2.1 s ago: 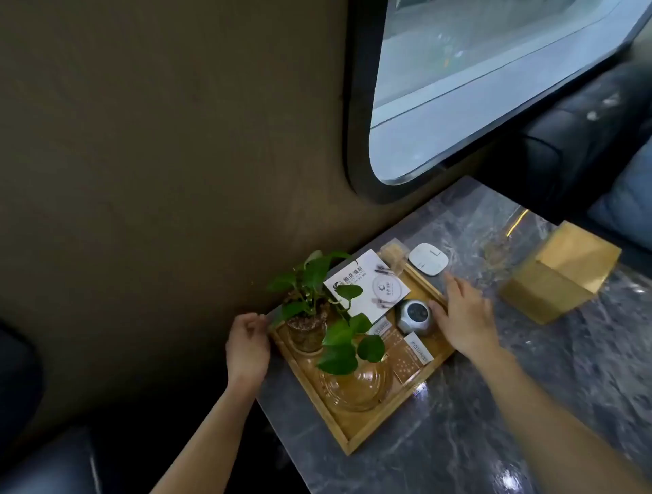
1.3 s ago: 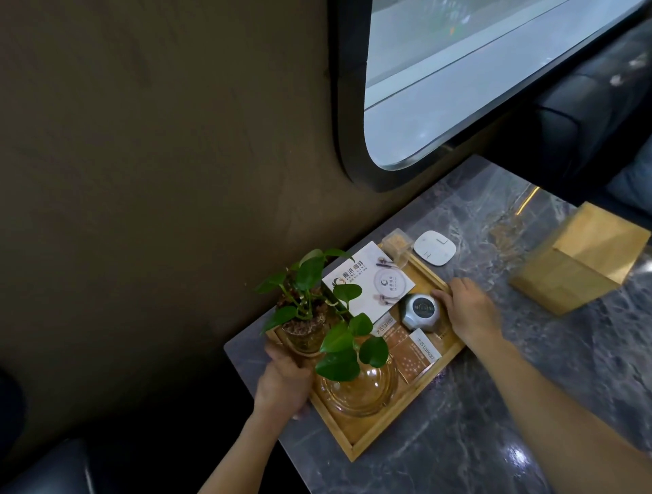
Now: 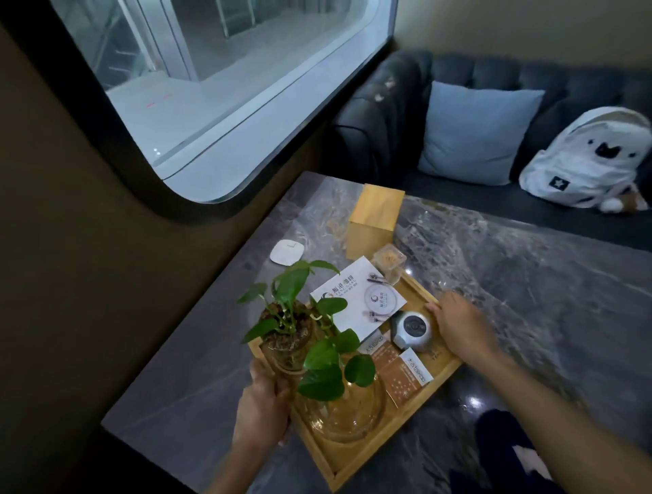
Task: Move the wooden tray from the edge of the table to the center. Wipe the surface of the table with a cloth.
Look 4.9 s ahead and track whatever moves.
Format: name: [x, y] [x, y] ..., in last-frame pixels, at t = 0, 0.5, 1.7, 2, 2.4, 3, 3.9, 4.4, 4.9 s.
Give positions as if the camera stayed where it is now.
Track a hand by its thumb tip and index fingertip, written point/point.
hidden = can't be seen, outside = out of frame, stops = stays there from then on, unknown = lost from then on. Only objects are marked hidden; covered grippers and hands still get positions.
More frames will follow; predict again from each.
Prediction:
wooden tray with plant and small items: [357, 373] [429, 367] [430, 352] stops
purple cloth: [509, 458] [509, 458] [509, 458] [509, 458] [502, 477] [375, 451] [319, 329] [305, 302] [262, 330]
left hand: [280, 378]/[273, 376] [352, 364]/[341, 362] [352, 360]/[341, 350] [362, 403]/[331, 361] [369, 419]/[331, 366] [243, 390]/[205, 369] [212, 383]/[199, 385] [210, 385]/[196, 379] [176, 373]/[172, 352]
right hand: [428, 300]/[439, 306] [501, 316]/[508, 322] [524, 341]/[531, 348] [507, 427]/[519, 387] [484, 480]/[496, 419] [378, 477]/[363, 414] [310, 329]/[324, 310] [287, 308]/[306, 273] [244, 344]/[250, 323]

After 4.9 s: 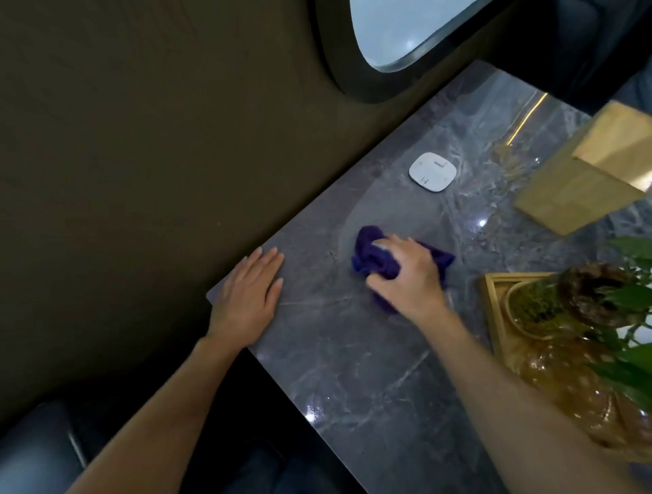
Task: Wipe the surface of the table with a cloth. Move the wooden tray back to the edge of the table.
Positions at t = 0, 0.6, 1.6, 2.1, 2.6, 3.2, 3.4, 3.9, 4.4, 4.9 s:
wooden tray with plant and small items: [581, 362] [581, 362] [581, 362] [581, 362] [581, 362] [581, 362] [581, 362] [597, 370] [585, 368] [495, 334]
purple cloth: [392, 265] [299, 375] [342, 364] outside outside outside stops
left hand: [283, 275]/[279, 249] [271, 272]/[277, 247] [271, 271]/[278, 246] [299, 281]/[284, 250] [418, 346]/[396, 302] [491, 365]/[458, 341] [505, 329]/[480, 313] [513, 344]/[477, 312] [494, 338]/[476, 321] [400, 302]/[387, 282]
right hand: [367, 272]/[372, 248] [298, 385]/[283, 353] [316, 385]/[312, 339] outside/[285, 464] outside outside outside outside outside [628, 331]/[634, 347]

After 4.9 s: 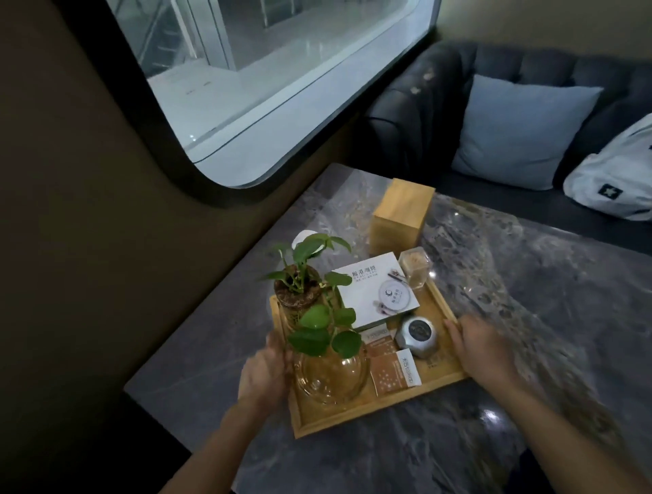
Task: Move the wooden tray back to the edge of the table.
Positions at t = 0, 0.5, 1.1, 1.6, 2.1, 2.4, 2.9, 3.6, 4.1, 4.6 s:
wooden tray with plant and small items: [367, 351] [290, 358] [287, 356] [291, 358] [267, 372] [271, 371] [269, 379] [255, 374] [254, 366] [249, 342]
left hand: [286, 345]/[278, 333] [210, 362]/[206, 365] [171, 356]/[166, 354] [199, 398]/[191, 394] [156, 373]/[155, 364] [153, 382]/[149, 376] [134, 436]/[138, 450] [176, 474]/outside [231, 460]/[149, 400] [245, 407]/[157, 395]
right hand: [450, 322]/[461, 333] [371, 359]/[380, 367] [361, 311]/[371, 302] [359, 286]/[351, 280] [339, 330]/[343, 333] [341, 322]/[340, 329] [326, 312]/[326, 316] [291, 304]/[292, 292] [312, 369]/[304, 302] [309, 318]/[293, 275]

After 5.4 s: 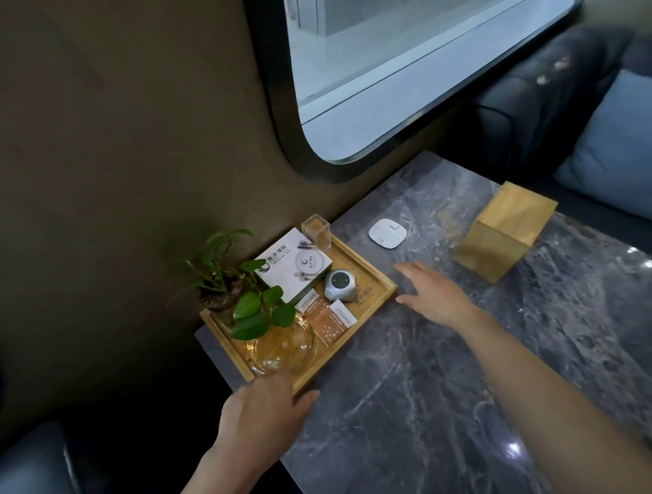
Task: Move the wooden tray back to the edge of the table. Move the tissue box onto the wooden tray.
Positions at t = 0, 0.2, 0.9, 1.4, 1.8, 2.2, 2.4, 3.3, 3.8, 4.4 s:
wooden tissue box: [505, 231] [505, 231] [508, 229] [526, 242] [495, 259] [485, 267] [488, 265] [387, 226] [385, 221] [364, 210]
left hand: [321, 383]/[296, 373] [384, 321]/[365, 308] [496, 216]/[487, 220] [474, 232]/[489, 239] [449, 239]/[470, 253] [460, 241]/[451, 241] [463, 239]/[468, 246] [364, 195]/[366, 206] [414, 224]/[383, 194] [381, 216]/[373, 198]
right hand: [396, 296]/[394, 262] [426, 262]/[426, 246] [504, 213]/[518, 227] [500, 216]/[531, 214] [455, 236]/[475, 238] [528, 233]/[555, 228] [510, 242]/[522, 239] [402, 222]/[413, 212] [415, 218]/[419, 209] [388, 210]/[393, 203]

